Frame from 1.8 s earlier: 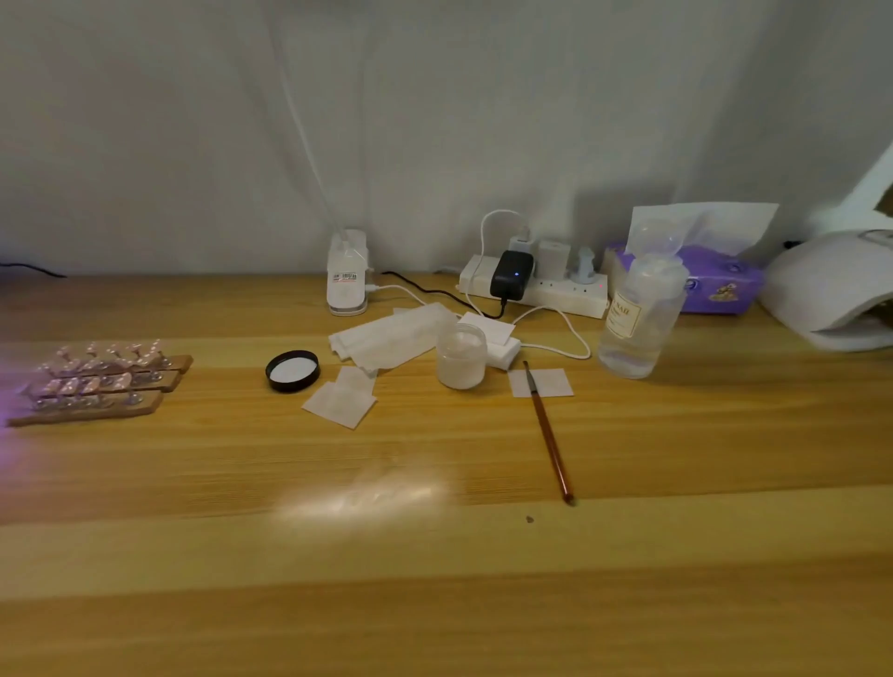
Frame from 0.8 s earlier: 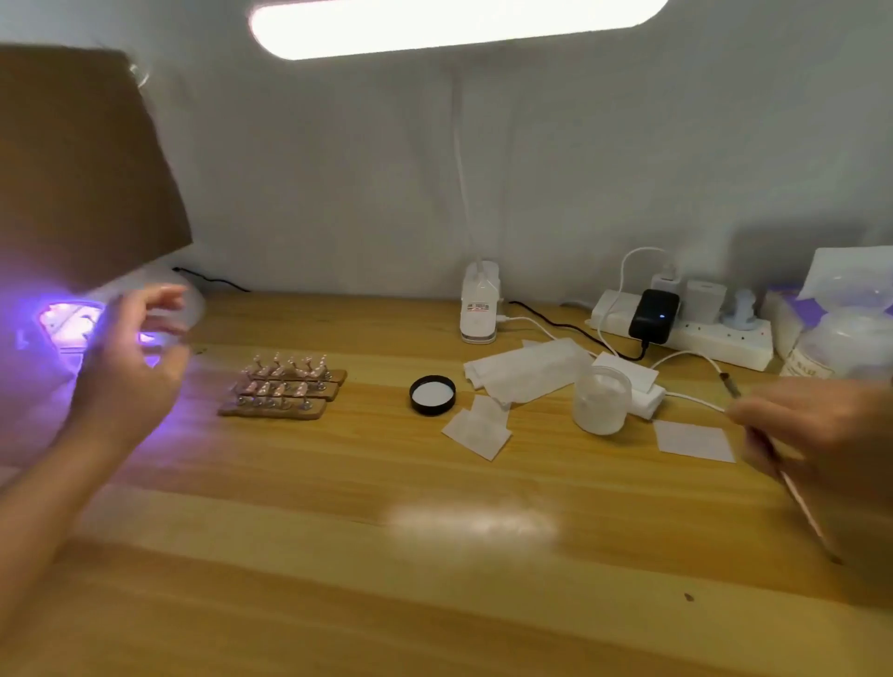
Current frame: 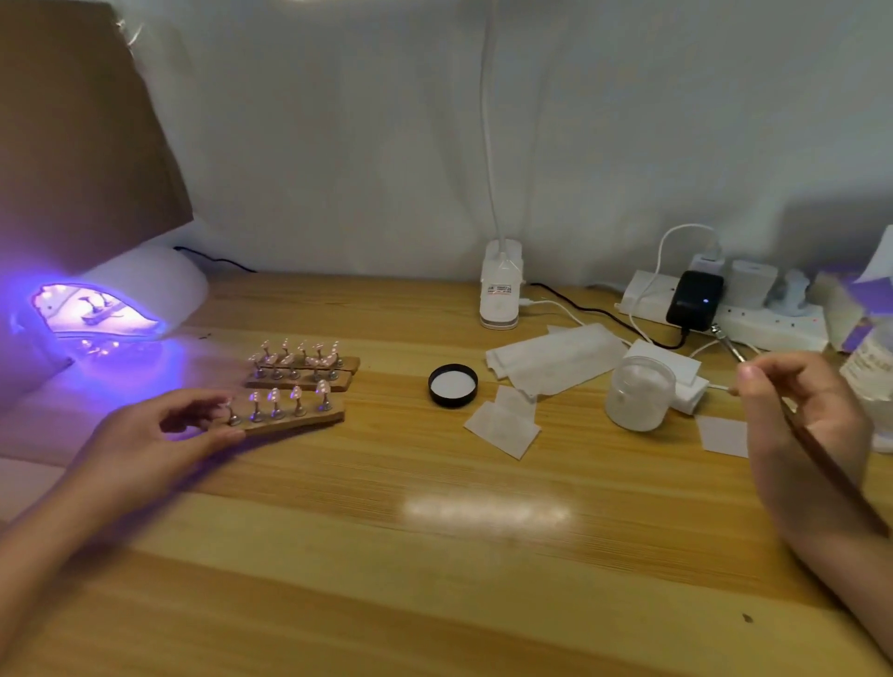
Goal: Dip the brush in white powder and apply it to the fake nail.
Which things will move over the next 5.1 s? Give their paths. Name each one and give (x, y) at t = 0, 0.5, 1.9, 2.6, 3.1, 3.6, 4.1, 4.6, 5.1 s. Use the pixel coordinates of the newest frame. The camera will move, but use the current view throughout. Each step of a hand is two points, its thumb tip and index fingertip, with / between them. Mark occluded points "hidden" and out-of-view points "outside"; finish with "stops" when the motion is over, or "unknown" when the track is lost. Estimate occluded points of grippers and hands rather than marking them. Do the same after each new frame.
brown-handled nail brush: (801, 433) (872, 438) (693, 319) (779, 328) (797, 327) (815, 329) (826, 329) (858, 349) (820, 515)
wooden nail holder strip: (279, 422) (627, 469) (647, 464) stops
pink fake nail on metal stand: (255, 406) (604, 443) (626, 442) stops
pink fake nail on metal stand: (275, 405) (627, 447) (648, 445) stops
left hand: (236, 445)/(240, 413) (591, 472)/(589, 429) (623, 457)/(618, 433) (611, 445)/(622, 427) (607, 445)/(623, 429) (608, 446)/(624, 434) (608, 446)/(621, 433) (611, 447)/(628, 430) (619, 461)/(624, 445)
right hand: (740, 364)/(729, 371) (795, 353)/(778, 393) (622, 301)/(658, 342) (732, 282)/(726, 334) (750, 282)/(741, 331) (771, 280)/(759, 327) (776, 278)/(763, 324) (811, 288)/(783, 340) (738, 428)/(676, 449)

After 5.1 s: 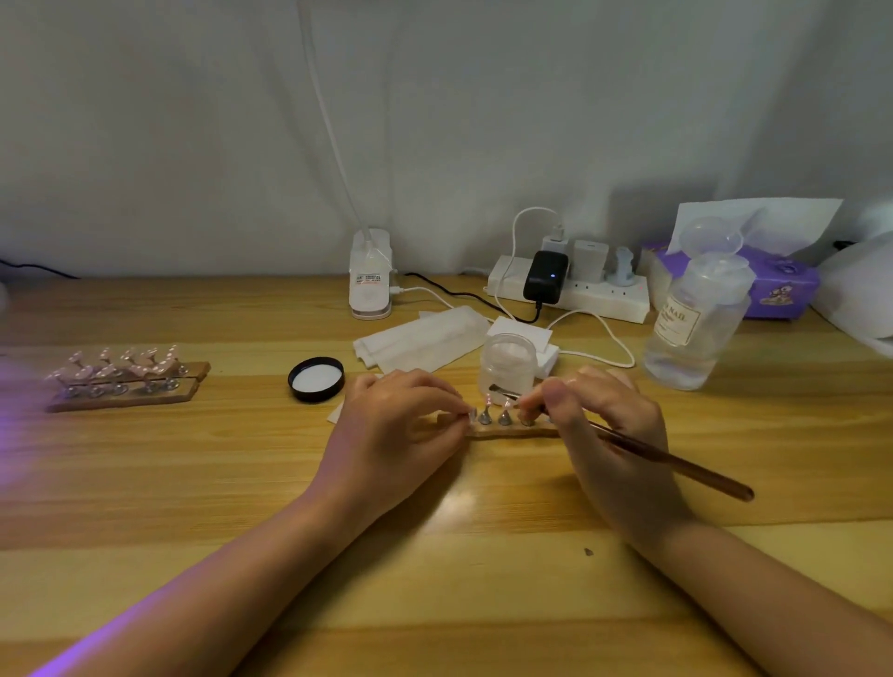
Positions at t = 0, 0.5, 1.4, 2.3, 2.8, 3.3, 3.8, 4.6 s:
brown-handled nail brush: (621, 441) (628, 438) (649, 408) (651, 412) (630, 438) (617, 437) (643, 439) (621, 437)
left hand: (474, 428)/(477, 412) (465, 415)/(476, 398) (506, 423)/(501, 405) (499, 404)/(501, 388) (486, 402)/(496, 379) stops
right hand: (550, 372)/(514, 405) (575, 370)/(522, 405) (611, 344)/(549, 381) (587, 345)/(547, 382) (584, 365)/(523, 398) (566, 370)/(513, 403) (588, 369)/(530, 417) (573, 370)/(518, 405)

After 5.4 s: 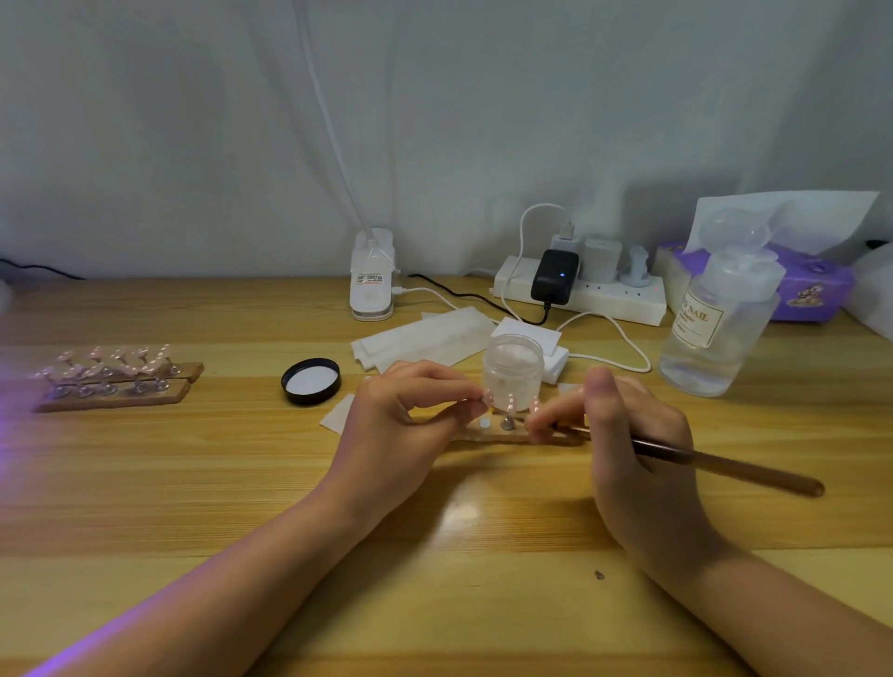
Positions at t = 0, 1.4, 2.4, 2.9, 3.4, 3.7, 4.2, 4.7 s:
brown-handled nail brush: (656, 449) (623, 459) (625, 453) (649, 461) (629, 455) (631, 450) (642, 452) (646, 457)
right hand: (596, 370)/(531, 421) (558, 377)/(505, 411) (541, 389)/(507, 409) (566, 382)/(518, 422) (549, 381)/(505, 415) (565, 373)/(511, 409) (580, 374)/(519, 410) (575, 379)/(516, 428)

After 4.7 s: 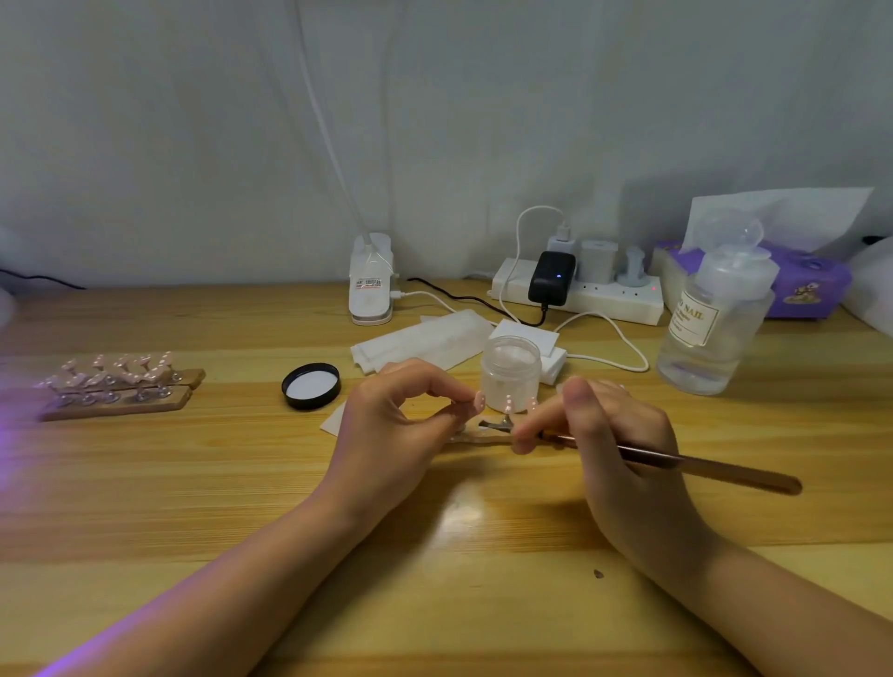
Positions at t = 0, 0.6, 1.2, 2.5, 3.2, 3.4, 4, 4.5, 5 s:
brown-handled nail brush: (640, 455) (632, 437) (628, 445) (624, 452) (625, 441) (633, 443) (645, 443) (640, 441) (634, 445)
left hand: (481, 407)/(484, 397) (488, 401)/(489, 395) (485, 408)/(488, 396) (486, 405)/(492, 382) (480, 400)/(496, 376) (476, 399)/(494, 374) (485, 401)/(497, 375) stops
right hand: (570, 379)/(512, 428) (578, 364)/(517, 398) (559, 370)/(510, 409) (559, 377)/(505, 412) (561, 373)/(509, 403) (565, 368)/(512, 399) (573, 368)/(521, 404) (567, 369)/(516, 413) (572, 372)/(513, 406)

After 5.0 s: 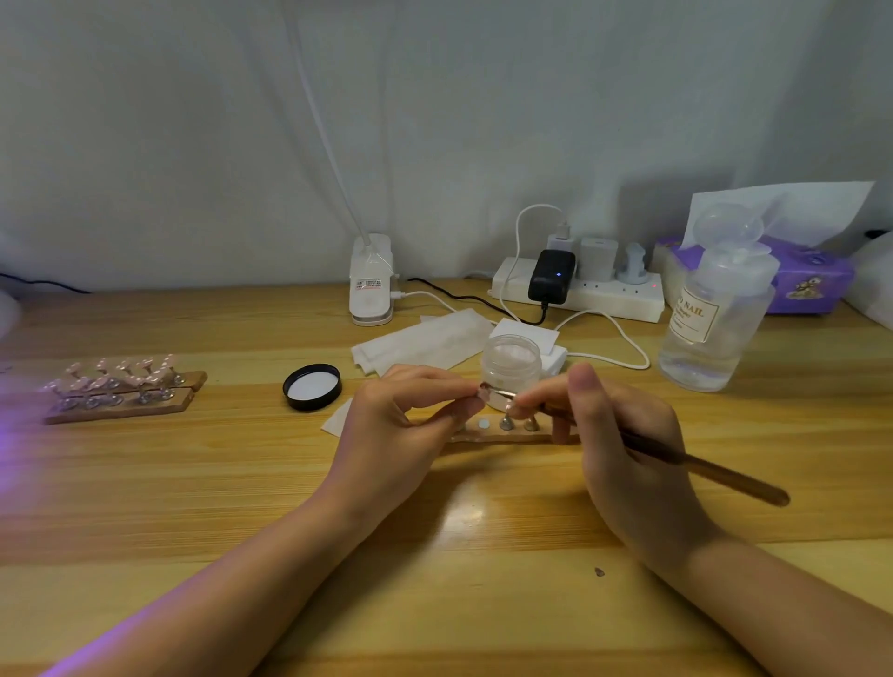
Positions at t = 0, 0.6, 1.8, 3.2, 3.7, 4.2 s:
brown-handled nail brush: (633, 442) (650, 448) (621, 445) (618, 447) (634, 459) (613, 451)
right hand: (570, 370)/(512, 405) (578, 374)/(521, 425) (544, 372)/(503, 402) (557, 378)/(504, 414) (559, 387)/(511, 440) (553, 380)/(507, 412)

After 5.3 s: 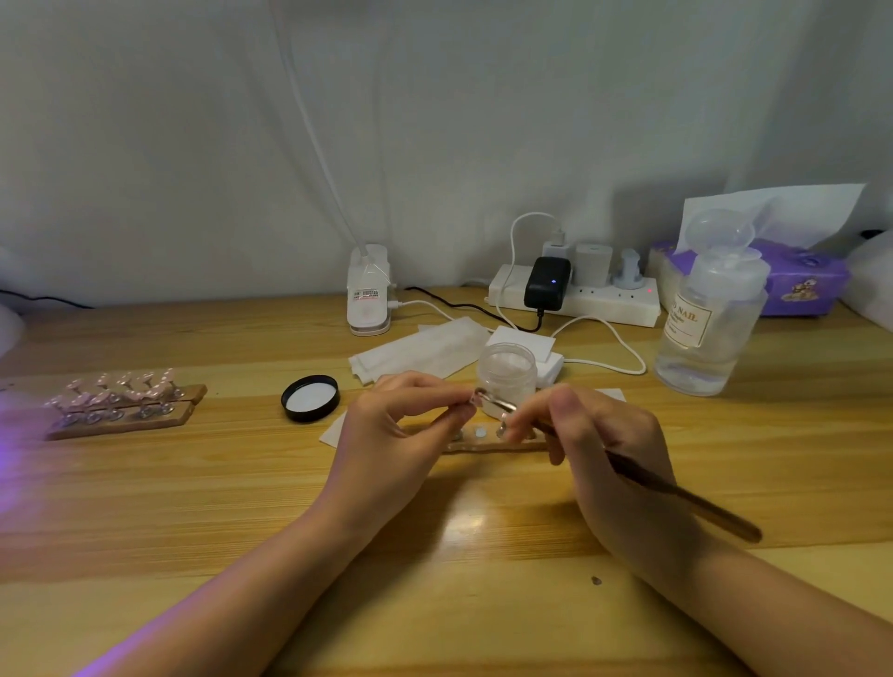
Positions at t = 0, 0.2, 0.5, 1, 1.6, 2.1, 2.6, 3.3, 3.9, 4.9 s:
brown-handled nail brush: (618, 463) (626, 462) (622, 460) (633, 457) (608, 426) (583, 433) (565, 442) (563, 452) (585, 450) (525, 307)
pink fake nail on metal stand: (474, 401) (474, 402) (470, 401) (464, 396) (474, 408) (479, 420) (474, 420) stops
pink fake nail on metal stand: (502, 426) (502, 426) (502, 426) (502, 426) (502, 426) (502, 426) (502, 426) (496, 422) (503, 413) (463, 381)
left hand: (475, 408)/(489, 385) (479, 409)/(491, 385) (472, 408)/(485, 389) (474, 406)/(479, 385) (495, 419)/(485, 411) (502, 429)/(496, 413) (514, 431)/(497, 385) (507, 440)/(492, 387) (507, 432)/(499, 412) (475, 392)/(482, 362)
right hand: (550, 384)/(503, 429) (555, 390)/(508, 449) (554, 389)/(507, 446) (569, 385)/(516, 438) (530, 378)/(525, 367) (507, 394)/(509, 375) (484, 425)/(494, 391) (490, 432)/(494, 396) (489, 426)/(508, 390) (460, 322)/(503, 340)

